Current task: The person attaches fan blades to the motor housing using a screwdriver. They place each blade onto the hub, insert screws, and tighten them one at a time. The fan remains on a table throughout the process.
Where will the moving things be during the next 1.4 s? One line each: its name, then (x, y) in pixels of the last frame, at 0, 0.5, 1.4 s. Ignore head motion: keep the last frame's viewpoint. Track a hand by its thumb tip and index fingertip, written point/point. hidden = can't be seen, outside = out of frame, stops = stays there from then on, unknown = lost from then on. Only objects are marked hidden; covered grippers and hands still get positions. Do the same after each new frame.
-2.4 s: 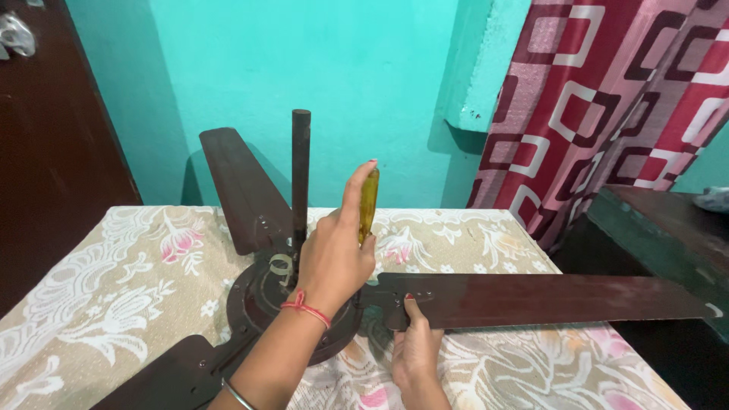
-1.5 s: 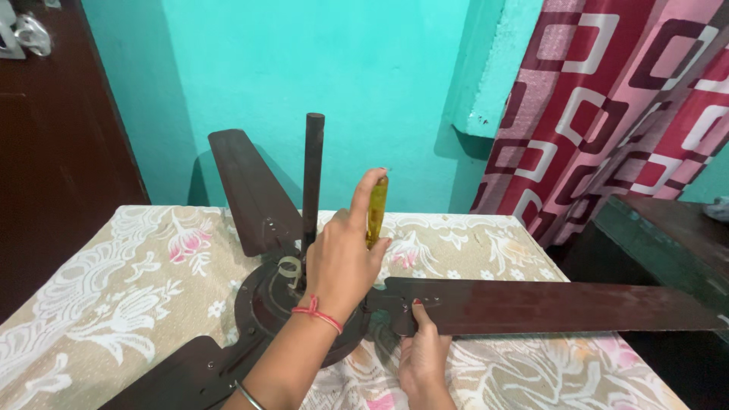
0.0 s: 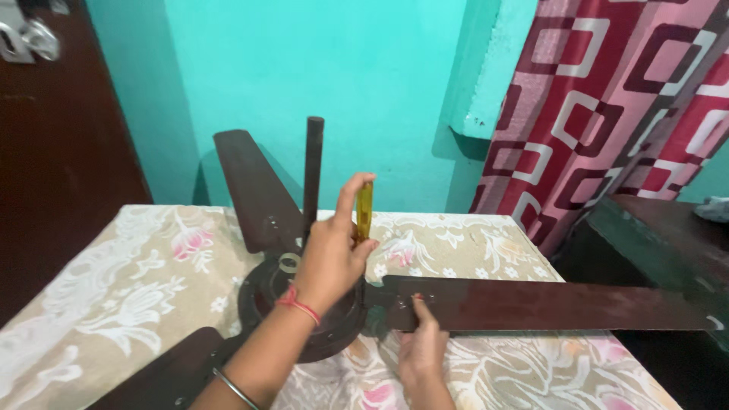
yellow-handled screwdriver: (363, 229) (389, 398) outside
brown three-blade ceiling fan: (282, 296) (304, 294) (291, 313)
left hand: (378, 241)/(364, 169) (354, 404)/(374, 388) (213, 374)/(202, 324)
right hand: (418, 300)/(426, 291) (420, 317)/(416, 316) (366, 332)/(363, 348)

